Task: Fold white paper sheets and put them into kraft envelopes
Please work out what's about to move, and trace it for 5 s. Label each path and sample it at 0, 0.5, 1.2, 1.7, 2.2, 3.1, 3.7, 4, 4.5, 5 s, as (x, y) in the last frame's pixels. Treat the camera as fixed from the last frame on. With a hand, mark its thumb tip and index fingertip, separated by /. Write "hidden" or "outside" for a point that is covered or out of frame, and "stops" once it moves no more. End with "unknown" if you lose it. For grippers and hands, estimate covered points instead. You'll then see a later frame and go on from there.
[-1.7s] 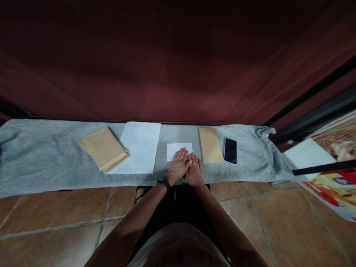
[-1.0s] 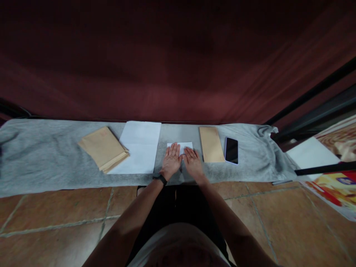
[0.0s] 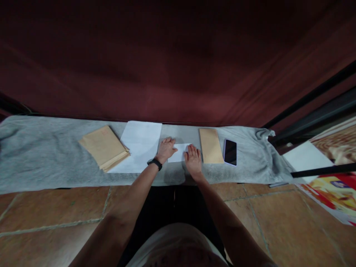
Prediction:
folded white paper: (180, 152) (182, 141) (177, 156) (177, 154) (177, 155) stops
kraft envelope: (105, 145) (105, 145) (105, 145) (105, 145) (105, 145) (105, 145) (105, 145) (105, 145) (105, 146) (128, 168)
left hand: (176, 149)/(176, 144) (175, 149)/(179, 147) (169, 167)/(178, 159) (177, 163)/(178, 153) (179, 162)/(176, 152) (175, 166)/(168, 155) (169, 174)/(166, 164) (129, 161)/(124, 154) (109, 160)/(94, 165) (146, 177)/(140, 181)
right hand: (186, 154)/(188, 146) (201, 155)/(201, 147) (183, 161)/(180, 155) (178, 157)/(177, 151) (181, 157)/(184, 148) (184, 159)/(189, 150) (188, 162)/(192, 152) (188, 162)/(192, 152) (188, 162)/(192, 153) (183, 165)/(182, 157)

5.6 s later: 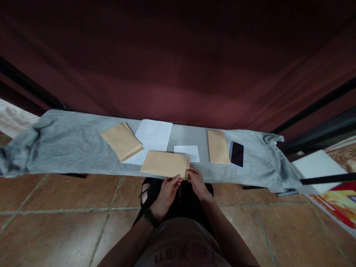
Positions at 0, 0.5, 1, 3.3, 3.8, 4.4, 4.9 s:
folded white paper: (187, 152) (187, 152) (187, 152) (187, 152) (187, 152) (187, 153) (195, 149)
kraft envelope: (165, 164) (171, 164) (174, 169) (179, 173) (164, 166) (156, 161) (156, 162)
left hand: (181, 176)/(178, 176) (187, 182)/(186, 184) (181, 181)/(189, 160) (177, 182)/(192, 168) (168, 175)/(174, 155) (160, 171)/(161, 150) (160, 172)/(160, 151)

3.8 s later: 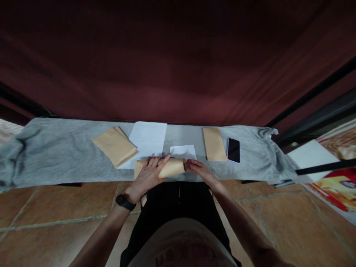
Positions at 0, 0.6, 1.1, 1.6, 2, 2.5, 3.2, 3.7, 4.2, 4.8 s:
folded white paper: (183, 152) (183, 154) (190, 149) (186, 159) (186, 160) (186, 160) (189, 158) (189, 158) hidden hidden
kraft envelope: (160, 168) (152, 164) (152, 165) (152, 166) (158, 166) (165, 166) (167, 164) (168, 163) (178, 150) (185, 145)
left hand: (165, 177)/(170, 157) (156, 174)/(156, 152) (157, 175)/(155, 153) (157, 177)/(155, 154) (163, 177)/(161, 154) (170, 176)/(170, 154) (171, 175)/(173, 154) (171, 172)/(173, 152) (179, 164)/(175, 161) (181, 156)/(181, 153)
right hand: (190, 163)/(187, 162) (188, 156)/(193, 151) (200, 152)/(200, 154) (196, 158)/(196, 161) (192, 162)/(192, 166) (183, 167)/(182, 170) (188, 165)/(189, 163) (188, 164)/(187, 162) (190, 160)/(190, 160) (192, 159)/(193, 160)

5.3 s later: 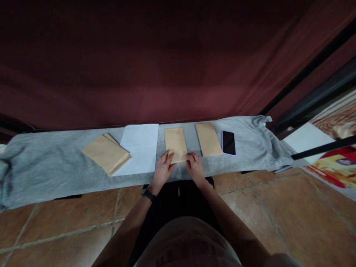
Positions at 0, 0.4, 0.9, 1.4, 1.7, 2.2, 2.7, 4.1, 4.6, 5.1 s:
left hand: (174, 163)/(174, 154) (177, 159)/(178, 154) (182, 138)/(181, 131) (184, 148)/(185, 139) (185, 156)/(187, 148) (182, 173)/(184, 162) (179, 171)/(183, 163) (179, 171)/(182, 163) (178, 171)/(182, 164) (177, 169)/(181, 164)
right hand: (188, 162)/(185, 156) (186, 162)/(183, 158) (186, 163)/(182, 157) (187, 163)/(183, 157) (188, 162)/(184, 157) (183, 161)/(178, 156) (177, 143)/(177, 136) (168, 146)/(166, 140) (171, 148)/(169, 142) (178, 149)/(177, 141)

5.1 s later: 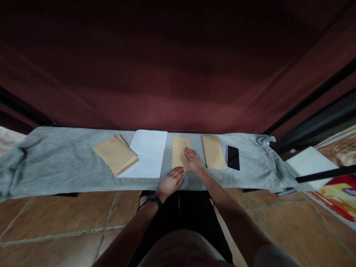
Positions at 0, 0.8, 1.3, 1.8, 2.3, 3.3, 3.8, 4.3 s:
left hand: (182, 178)/(186, 172) (179, 171)/(182, 168) (179, 171)/(182, 168) (181, 177)/(184, 169) (183, 180)/(184, 169) (185, 165)/(184, 156) (186, 162)/(185, 154) (193, 152)/(190, 144)
right hand: (185, 157)/(184, 150) (192, 171)/(188, 166) (181, 180)/(179, 171) (187, 179)/(185, 170) (188, 179)/(187, 170) stops

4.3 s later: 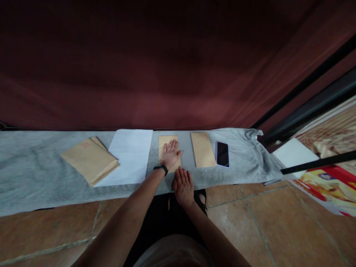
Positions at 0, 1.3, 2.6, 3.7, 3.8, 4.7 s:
kraft envelope: (170, 154) (169, 155) (177, 151) (171, 154) stops
left hand: (181, 152)/(178, 143) (172, 181)/(172, 169) (175, 168)/(171, 160) (178, 162)/(180, 153) (180, 157)/(181, 148) (181, 162)/(183, 153)

